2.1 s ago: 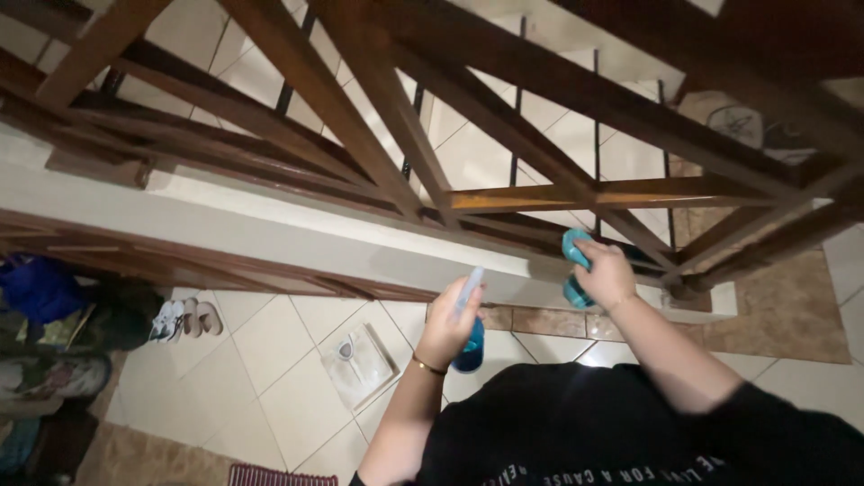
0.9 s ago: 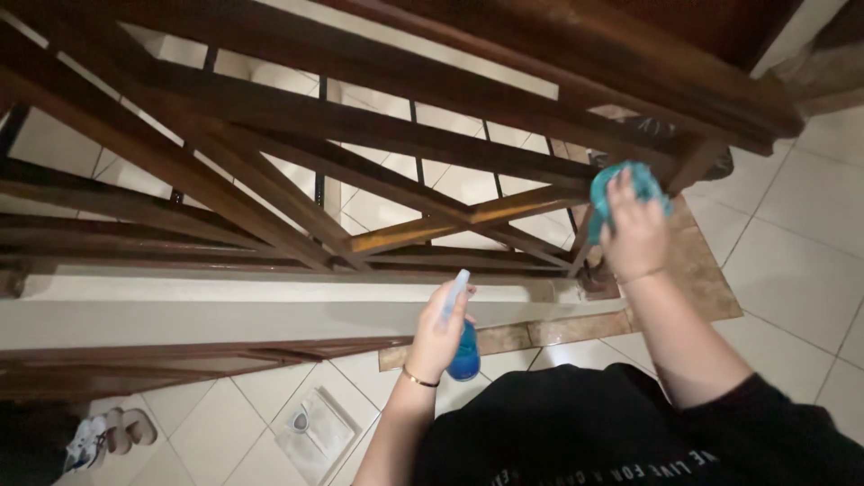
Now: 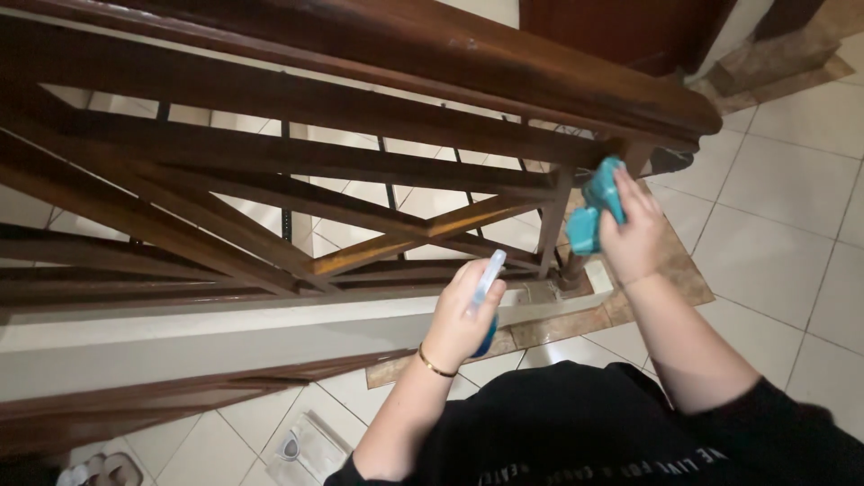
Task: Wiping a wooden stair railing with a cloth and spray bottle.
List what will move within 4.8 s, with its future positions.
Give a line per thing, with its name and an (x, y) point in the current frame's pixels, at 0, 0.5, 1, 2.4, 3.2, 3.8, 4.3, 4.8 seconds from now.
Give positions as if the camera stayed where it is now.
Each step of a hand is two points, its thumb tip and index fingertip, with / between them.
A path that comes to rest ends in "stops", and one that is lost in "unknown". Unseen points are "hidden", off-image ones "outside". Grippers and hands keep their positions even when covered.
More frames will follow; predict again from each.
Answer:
teal checked cloth: (597, 207) (562, 188) (545, 185) (634, 189) (591, 150) (534, 146) (622, 182) (584, 129)
blue spray bottle: (483, 317) (470, 325) (438, 338) (418, 348) (391, 354) (406, 348) (409, 351) (414, 350)
left hand: (502, 284)/(496, 266) (478, 293)/(484, 278) (444, 306)/(449, 273) (422, 311)/(428, 284) (386, 316)/(393, 287) (401, 316)/(408, 285) (403, 317)/(410, 287) (409, 316)/(417, 285)
right hand: (611, 211)/(615, 170) (558, 208)/(558, 168) (538, 195)/(545, 152) (651, 181)/(655, 175) (552, 175)/(553, 126) (507, 168)/(516, 102) (625, 186)/(661, 140) (548, 149)/(562, 82)

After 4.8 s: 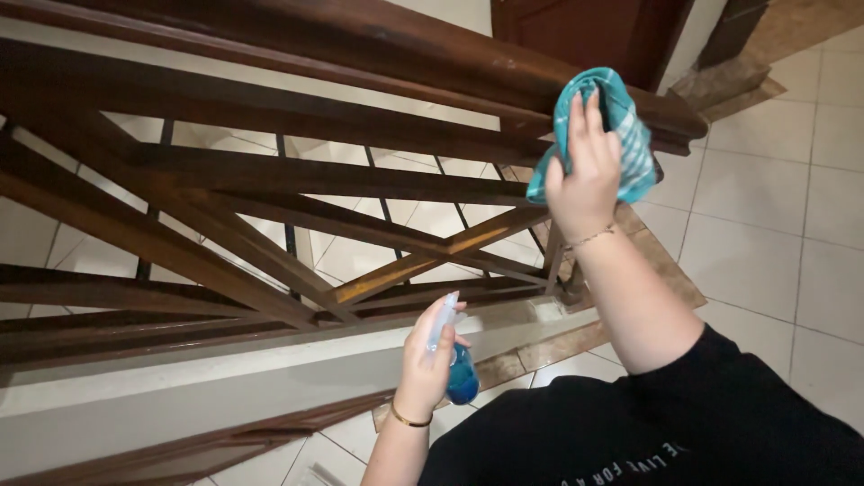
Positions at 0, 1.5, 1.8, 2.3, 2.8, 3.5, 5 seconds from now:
teal checked cloth: (601, 135) (625, 208) (641, 228) (638, 200) (629, 205) (601, 203) (623, 212)
blue spray bottle: (458, 360) (489, 338) (530, 315) (539, 314) (507, 324) (508, 331) (497, 346)
left hand: (450, 326)/(451, 296) (492, 307)/(493, 280) (545, 282)/(547, 268) (558, 277)/(556, 265) (518, 287)/(517, 275) (517, 293)/(518, 280) (500, 310)/(503, 295)
right hand: (566, 157)/(579, 95) (624, 219)/(637, 182) (656, 228)/(660, 195) (647, 210)/(653, 169) (642, 211)/(652, 174) (614, 210)/(621, 171) (628, 210)/(643, 186)

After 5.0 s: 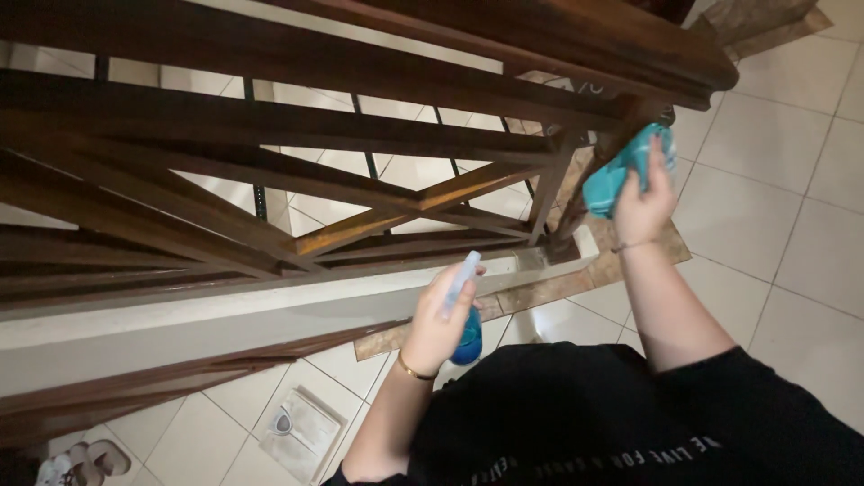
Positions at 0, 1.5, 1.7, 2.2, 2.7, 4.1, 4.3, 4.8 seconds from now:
teal checked cloth: (625, 171) (574, 232) (565, 220) (569, 206) (560, 216) (691, 307) (819, 381) outside
blue spray bottle: (466, 321) (513, 294) (504, 299) (495, 302) (490, 317) (610, 367) (744, 404) outside
left hand: (472, 283)/(478, 266) (539, 249)/(534, 236) (528, 255)/(526, 247) (512, 262)/(512, 254) (503, 272)/(502, 264) (657, 349)/(679, 336) (814, 399)/(830, 390) outside
right hand: (632, 170)/(653, 142) (589, 213)/(593, 209) (589, 201)/(585, 202) (591, 189)/(612, 182) (582, 193)/(572, 188) (772, 332)/(735, 297) (859, 424)/(829, 375) outside

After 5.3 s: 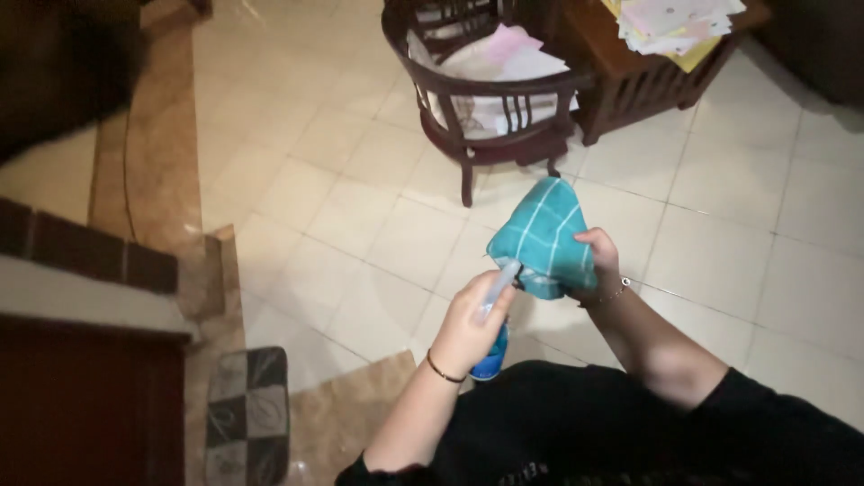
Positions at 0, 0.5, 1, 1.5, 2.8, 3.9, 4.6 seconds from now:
teal checked cloth: (544, 239) (532, 140) (517, 85) (536, 130) (572, 125) (413, 54) (407, 56)
blue spray bottle: (491, 337) (466, 171) (456, 87) (422, 34) (472, 18) (387, 21) (349, 11)
left hand: (513, 292)/(513, 278) (485, 139)/(490, 138) (475, 55)/(481, 62) (444, 15)/(454, 12) (494, 11)/(500, 13) (402, 5)/(411, 6) outside
right hand: (580, 229)/(537, 214) (551, 136)/(528, 135) (530, 81)/(521, 71) (545, 121)/(557, 118) (569, 111)/(585, 117) (401, 79)/(397, 65) (396, 77)/(389, 68)

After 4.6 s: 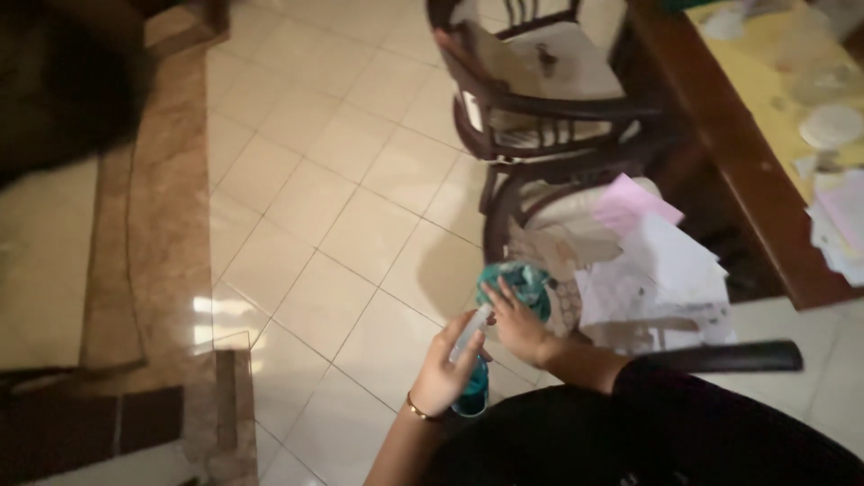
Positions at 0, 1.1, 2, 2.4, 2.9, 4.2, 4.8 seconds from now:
teal checked cloth: (516, 289) (522, 213) (510, 246) (515, 257) (544, 189) (438, 70) (456, 37)
blue spray bottle: (471, 374) (301, 184) (365, 123) (365, 115) (394, 102) (338, 64) (257, 3)
left hand: (482, 335)/(486, 313) (316, 157)/(335, 152) (394, 117)/(414, 120) (395, 105)/(416, 109) (422, 81)/(441, 87) (362, 32)/(377, 44) outside
right hand: (498, 323)/(487, 301) (491, 222)/(501, 204) (485, 263)/(491, 236) (488, 266)/(492, 244) (509, 181)/(523, 169) (463, 48)/(446, 50) (436, 44)/(442, 25)

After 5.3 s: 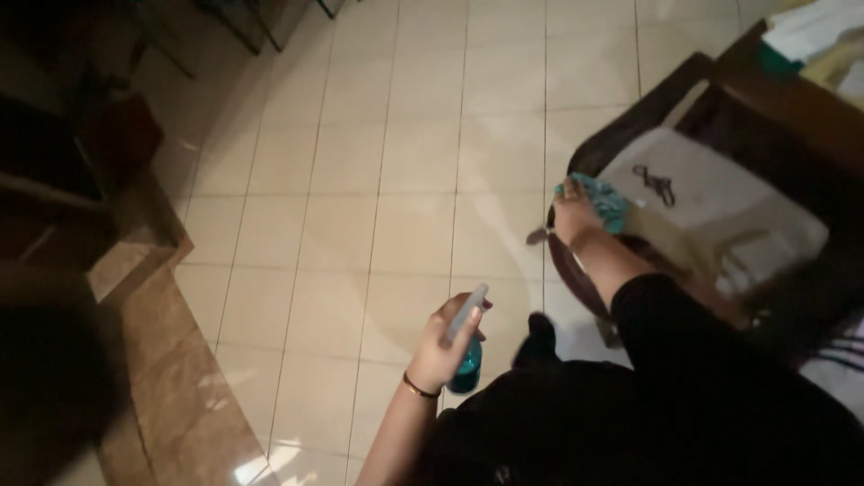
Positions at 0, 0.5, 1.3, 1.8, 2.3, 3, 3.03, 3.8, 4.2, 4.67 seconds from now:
teal checked cloth: (597, 201) (592, 194) (593, 215) (589, 195) (618, 255) (589, 174) (590, 177) (596, 219) (593, 168) (599, 235)
blue spray bottle: (466, 352) (481, 269) (444, 260) (450, 253) (447, 242) (453, 236) (453, 238) (427, 251) (437, 246) (472, 238)
left hand: (477, 311)/(485, 297) (502, 224)/(509, 220) (466, 220)/(477, 221) (472, 213)/(483, 211) (463, 200)/(476, 198) (473, 193)/(483, 196) (475, 195)/(485, 196) (449, 208)/(463, 208) (452, 206)/(464, 206) (508, 195)/(512, 209)
right hand: (557, 217)/(559, 186) (550, 222)/(553, 201) (563, 239)/(553, 216) (556, 225)/(553, 208) (590, 294)/(574, 271) (538, 211)/(548, 193) (540, 214)/(551, 197) (564, 258)/(560, 231) (547, 204)/(555, 185) (586, 240)/(586, 232)

